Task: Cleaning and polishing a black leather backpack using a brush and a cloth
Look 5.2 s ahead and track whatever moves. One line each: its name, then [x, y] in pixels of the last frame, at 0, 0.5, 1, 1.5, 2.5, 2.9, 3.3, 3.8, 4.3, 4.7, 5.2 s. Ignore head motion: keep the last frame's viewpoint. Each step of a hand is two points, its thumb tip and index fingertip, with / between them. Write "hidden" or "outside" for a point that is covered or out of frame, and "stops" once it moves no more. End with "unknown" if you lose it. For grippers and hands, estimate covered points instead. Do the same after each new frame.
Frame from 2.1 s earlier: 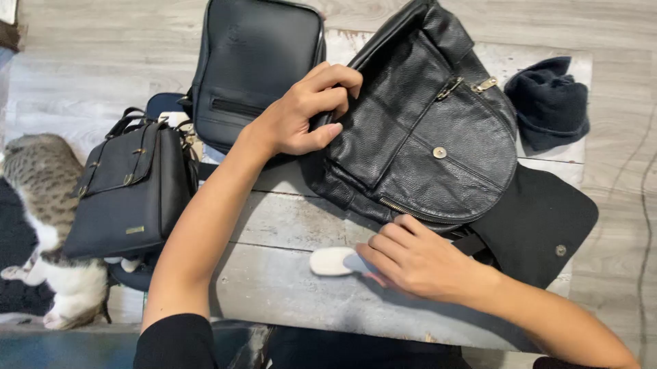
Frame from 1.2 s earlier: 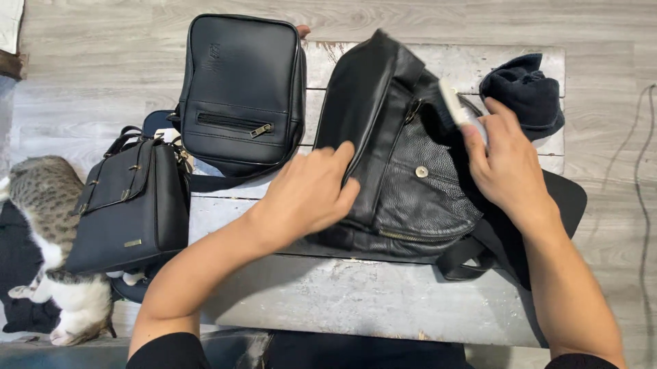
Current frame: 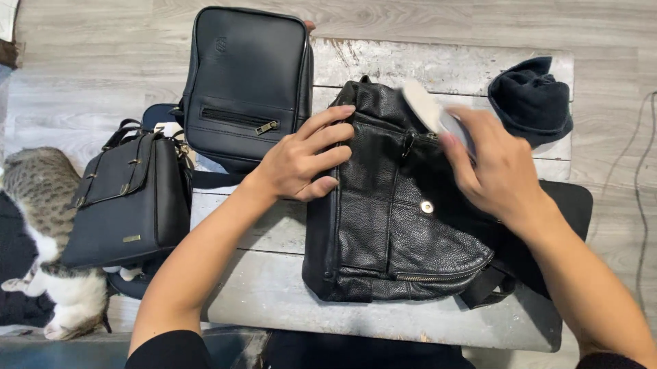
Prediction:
white brush with grey handle: [439, 121] [391, 121] [391, 105] [396, 120] [410, 114] [414, 119] [414, 109] [419, 105] [414, 126] [417, 128] [390, 129]
left hand: [334, 187]/[345, 157] [320, 184]/[332, 156] [321, 184]/[332, 156] [318, 180]/[328, 158] [318, 180]/[326, 157] [321, 179]/[328, 159] [321, 179]/[326, 159] [319, 181]/[325, 158] [319, 180]/[325, 159] [313, 180]/[321, 158] [318, 181]/[328, 161]
right hand: [447, 138]/[450, 112] [398, 130]/[388, 109] [400, 115]/[386, 91] [402, 131]/[387, 111] [412, 126]/[402, 108] [419, 128]/[408, 110] [420, 119]/[410, 99] [424, 116]/[416, 96] [419, 134]/[407, 116] [424, 134]/[408, 116] [397, 138]/[385, 122]

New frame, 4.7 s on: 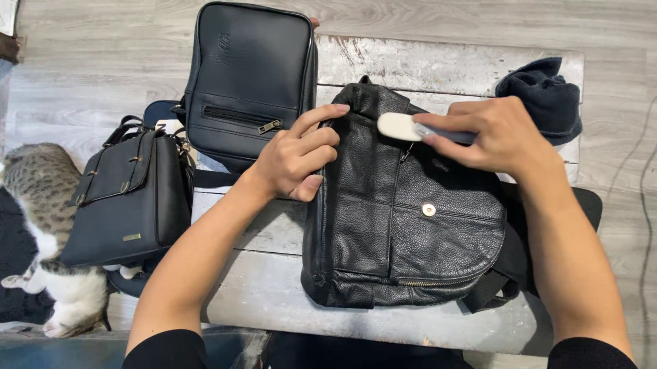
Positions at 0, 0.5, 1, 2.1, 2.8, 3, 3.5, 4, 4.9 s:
white brush with grey handle: [423, 130] [395, 131] [421, 97] [405, 114] [404, 102] [401, 114] [405, 224] [416, 217] [416, 217]
dark bunched cloth: [541, 99] [541, 99] [541, 99] [541, 99] [541, 99] [541, 99] [541, 99] [541, 99] [369, 84]
right hand: [430, 137]/[415, 118] [403, 140]/[391, 124] [423, 110]/[413, 85] [409, 125]/[397, 103] [409, 113]/[400, 90] [409, 126]/[399, 105] [418, 239]/[395, 211] [457, 199]/[446, 162] [363, 94]/[357, 76]

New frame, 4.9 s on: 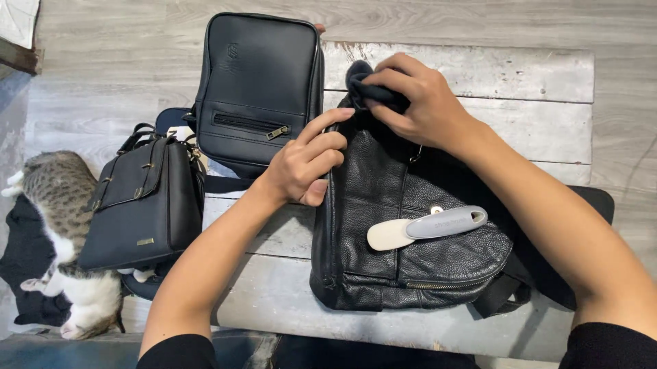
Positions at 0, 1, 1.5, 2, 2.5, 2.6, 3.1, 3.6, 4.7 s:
dark bunched cloth: [375, 90] [381, 97] [379, 100] [385, 84] [388, 96] [383, 82] [367, 86] [375, 98] [482, 103]
right hand: [369, 100]/[363, 83] [383, 119]/[386, 103] [383, 121]/[387, 103] [392, 107]/[382, 89] [390, 123]/[392, 106] [386, 101]/[392, 84] [375, 102]/[360, 78] [376, 124]/[364, 103] [474, 115]/[474, 95]

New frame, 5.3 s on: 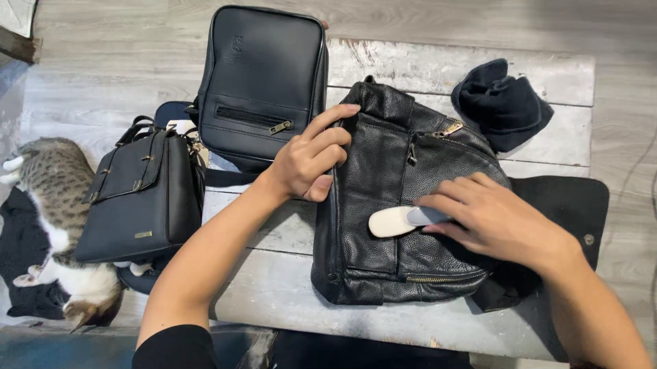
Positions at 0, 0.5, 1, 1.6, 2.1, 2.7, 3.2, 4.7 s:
white brush with grey handle: [419, 217] [398, 130] [374, 124] [365, 136] [360, 147] [354, 158] [356, 199] [364, 153]
left hand: [325, 182]/[337, 163] [331, 178]/[339, 162] [338, 160]/[333, 153] [331, 161]/[326, 153] [330, 164]/[325, 153] [324, 159]/[325, 81] [319, 160]/[330, 84] [328, 162]/[334, 84]
right hand: [431, 231]/[418, 206] [395, 134]/[386, 101] [375, 131]/[370, 90] [367, 145]/[360, 107] [361, 159]/[356, 114] [352, 169]/[347, 128] [355, 211]/[339, 173] [362, 158]/[365, 120]

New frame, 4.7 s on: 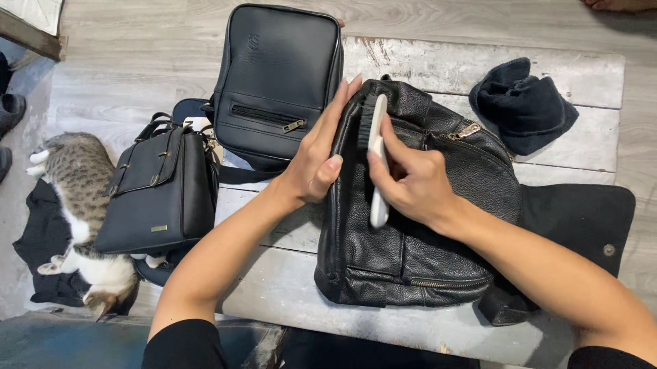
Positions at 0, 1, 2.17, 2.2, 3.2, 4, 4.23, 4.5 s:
white brush with grey handle: [377, 154] [410, 110] [371, 205] [377, 196] [556, 86] [535, 123] [527, 149] [536, 137]
dark bunched cloth: [521, 106] [521, 106] [521, 106] [521, 106] [496, 102] [326, 164] [332, 168] [331, 160]
left hand: [340, 162]/[349, 84] [335, 146]/[340, 145] [339, 155]/[351, 128] [341, 156]/[352, 129] [389, 181]/[404, 128] [340, 182]/[329, 147] [356, 174]/[338, 151] [354, 165]/[353, 138]
right hand: [374, 159]/[379, 120] [403, 118]/[422, 69] [373, 209]/[364, 164] [380, 203]/[372, 159] [490, 109]/[518, 78] [486, 151]/[541, 141] [484, 174]/[530, 177] [499, 162]/[524, 164]

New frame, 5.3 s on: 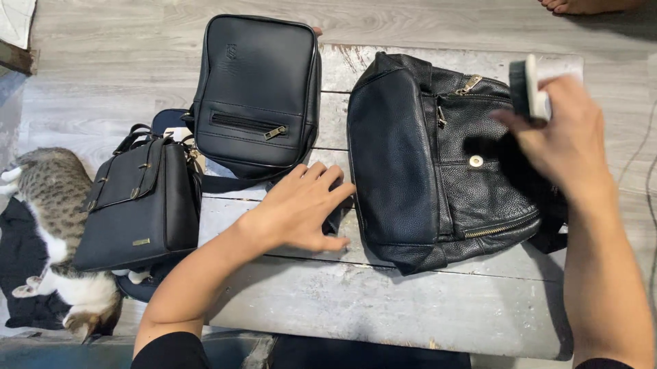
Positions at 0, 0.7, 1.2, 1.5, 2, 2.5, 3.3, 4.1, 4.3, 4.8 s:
black leather backpack: [447, 162] [452, 162] [431, 160] [425, 160] [422, 160] [420, 157] stops
white brush with grey handle: [536, 103] [455, 183] [449, 150] [435, 141] [353, 150] [354, 170] [355, 171] [354, 185] [344, 143] [370, 215]
dark bunched cloth: [333, 217] [307, 226] stops
left hand: [347, 244]/[347, 191] [379, 154]/[425, 142] [352, 153]/[338, 164] [332, 149]/[331, 86] [321, 153]/[318, 90] [321, 152]/[317, 91] [320, 152]/[316, 91] [318, 150]/[314, 90] [317, 151]/[311, 91] [318, 150]/[316, 92]
right hand: [496, 115]/[530, 109] [422, 190]/[416, 168] [421, 163]/[417, 157] [412, 161]/[412, 152] [348, 158]/[347, 113] [347, 172]/[341, 134] [352, 174]/[341, 136] [352, 187]/[339, 148] [342, 146]/[336, 103] [366, 220]/[346, 180]

